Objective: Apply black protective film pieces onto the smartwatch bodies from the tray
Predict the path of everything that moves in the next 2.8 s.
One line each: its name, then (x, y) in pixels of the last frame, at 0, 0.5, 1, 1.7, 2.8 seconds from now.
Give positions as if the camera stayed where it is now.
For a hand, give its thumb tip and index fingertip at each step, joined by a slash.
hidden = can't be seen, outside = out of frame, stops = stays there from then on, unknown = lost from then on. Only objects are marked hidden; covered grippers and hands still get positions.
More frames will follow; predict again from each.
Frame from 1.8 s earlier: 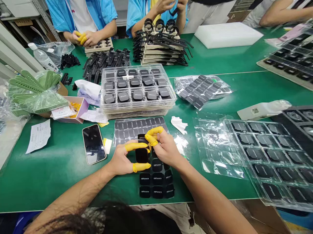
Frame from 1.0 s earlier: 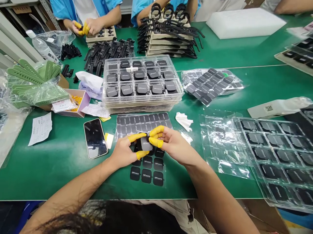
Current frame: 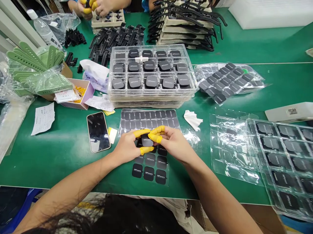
black smartwatch body: (146, 140) (146, 140) (145, 140) (144, 138) (160, 107)
black protective film piece: (147, 141) (147, 141) (145, 139) (144, 138) (160, 106)
left hand: (152, 149)/(152, 132) (153, 148)/(151, 131) (153, 148)/(151, 131) (140, 133)/(145, 133) (151, 149)/(150, 126)
right hand: (147, 138)/(150, 136) (146, 138)/(151, 136) (146, 139)/(148, 128) (146, 144)/(145, 133) (156, 99)/(158, 97)

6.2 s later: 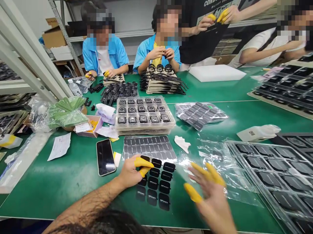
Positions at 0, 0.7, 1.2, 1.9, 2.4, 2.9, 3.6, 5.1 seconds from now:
black smartwatch body: (165, 118) (167, 118) (167, 117) (146, 162) (148, 161) (142, 164) (142, 164) (145, 156)
clear sheet of black film pieces: (154, 182) (149, 180) (149, 181) (151, 181) (151, 181) (151, 181) (151, 181) (157, 173)
white wiping cloth: (182, 144) (182, 144) (182, 144) (182, 144) (182, 144) (144, 159) (146, 165) (172, 153)
left hand: (150, 166)/(154, 169) (150, 163)/(153, 162) (150, 162)/(152, 162) (149, 169)/(147, 154) (152, 170)/(149, 155) (152, 170)/(150, 157) (152, 170)/(150, 157) (151, 165)/(145, 150)
right hand: (180, 179)/(189, 161) (166, 118)/(166, 118) (164, 119)/(167, 117) (146, 161)/(144, 157) (191, 153)/(191, 151) (150, 162)/(147, 162) (151, 159)/(150, 161) (172, 151)/(177, 153)

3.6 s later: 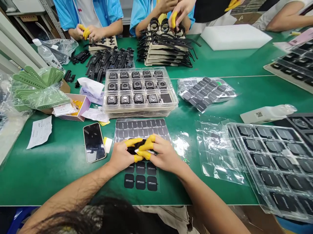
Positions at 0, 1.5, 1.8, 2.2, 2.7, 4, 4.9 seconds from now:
black smartwatch body: (133, 150) (136, 142) (139, 145) (139, 145) (139, 146) (138, 143) (160, 96)
clear sheet of black film pieces: (141, 168) (149, 159) (143, 166) (143, 166) (143, 166) (143, 166) (141, 169)
white wiping cloth: (138, 151) (168, 138) (167, 134) stops
black protective film piece: hidden hidden (140, 144) (139, 145) (139, 145) (138, 142) (160, 95)
left hand: (145, 154)/(143, 141) (143, 150)/(138, 134) (144, 153)/(142, 137) (143, 152)/(142, 138) (143, 152)/(142, 138) (143, 148)/(143, 136) (136, 141)/(143, 142)
right hand: (143, 144)/(142, 147) (169, 137)/(173, 137) (139, 143)/(145, 139) (137, 143)/(143, 141) (137, 142)/(142, 139) (139, 139)/(140, 136) (156, 95)/(156, 93)

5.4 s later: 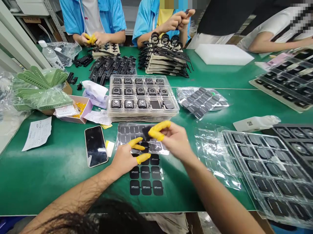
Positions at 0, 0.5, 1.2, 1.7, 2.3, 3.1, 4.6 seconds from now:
black smartwatch body: (147, 133) (140, 150) (142, 154) (143, 154) (143, 151) (140, 153) (142, 149)
white wiping cloth: (170, 139) (170, 139) (170, 139) (170, 139) (170, 139) (139, 147) (170, 139)
left hand: (147, 154)/(144, 139) (144, 156)/(142, 142) (146, 159)/(147, 145) (146, 159)/(147, 146) (149, 160)/(146, 145) (147, 159)/(144, 144) (148, 158)/(145, 142)
right hand: (149, 133)/(155, 129) (140, 149)/(141, 149) (148, 150)/(144, 148) (148, 149)/(145, 150) (172, 150)/(171, 149) (148, 147)/(144, 148) (154, 147)/(155, 142)

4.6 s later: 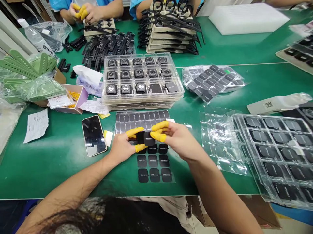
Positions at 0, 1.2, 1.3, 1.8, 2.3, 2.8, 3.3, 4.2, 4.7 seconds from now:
black smartwatch body: (141, 138) (143, 140) (143, 140) (143, 140) (155, 89) (156, 88) stops
black smartwatch body: (141, 88) (141, 88) (141, 88) (141, 88) (141, 88) (141, 88) (139, 140) (140, 137) (134, 141)
white wiping cloth: (171, 122) (171, 122) (171, 122) (171, 122) (171, 122) (171, 122) (171, 122) (172, 126) (161, 131)
black protective film piece: (149, 138) (143, 140) (143, 140) (143, 139) (155, 88) (156, 87) stops
left hand: (147, 147)/(144, 131) (146, 148)/(145, 133) (146, 147)/(145, 133) (141, 138)/(144, 136) (140, 138)/(146, 140) (141, 137)/(145, 139) (146, 148)/(139, 124) (146, 145)/(142, 129) (143, 147)/(144, 132)
right hand: (152, 136)/(154, 130) (141, 138)/(146, 136) (143, 136)/(148, 130) (138, 141)/(139, 135) (155, 81)/(159, 79) (139, 93)/(144, 87) (140, 135)/(137, 133) (175, 124)/(174, 122) unknown

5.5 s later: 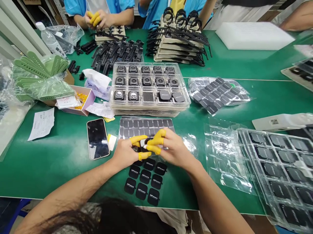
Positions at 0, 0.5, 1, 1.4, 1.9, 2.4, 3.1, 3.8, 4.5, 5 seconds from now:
black smartwatch body: (143, 145) (140, 145) (146, 149) (147, 150) (147, 153) (145, 147) (144, 146) (144, 145) (156, 131) (139, 96)
clear sheet of black film pieces: (145, 177) (145, 177) (149, 163) (151, 161) (157, 156) (149, 161) (149, 161) (149, 161) (148, 160) (147, 162)
white wiping cloth: (144, 145) (139, 141) (169, 126) stops
black protective film piece: hidden hidden (148, 137) (148, 137) (150, 137) (152, 146) (146, 146) (145, 146) (156, 131) (139, 95)
left hand: (148, 154)/(147, 138) (148, 152)/(146, 136) (151, 155)/(150, 141) (151, 155)/(155, 143) (152, 161)/(152, 145) (148, 155)/(148, 138) (148, 155)/(148, 139) (148, 154)/(147, 139) (141, 142)/(146, 143) (143, 144)/(149, 148)
right hand: (146, 144)/(143, 145) (150, 138)/(149, 139) (156, 140)/(148, 134) (153, 138)/(152, 138) (154, 134)/(154, 136) (153, 145)/(156, 143) (148, 146)/(149, 143) (148, 144)/(151, 138) (156, 128)/(157, 125) (135, 93)/(138, 91)

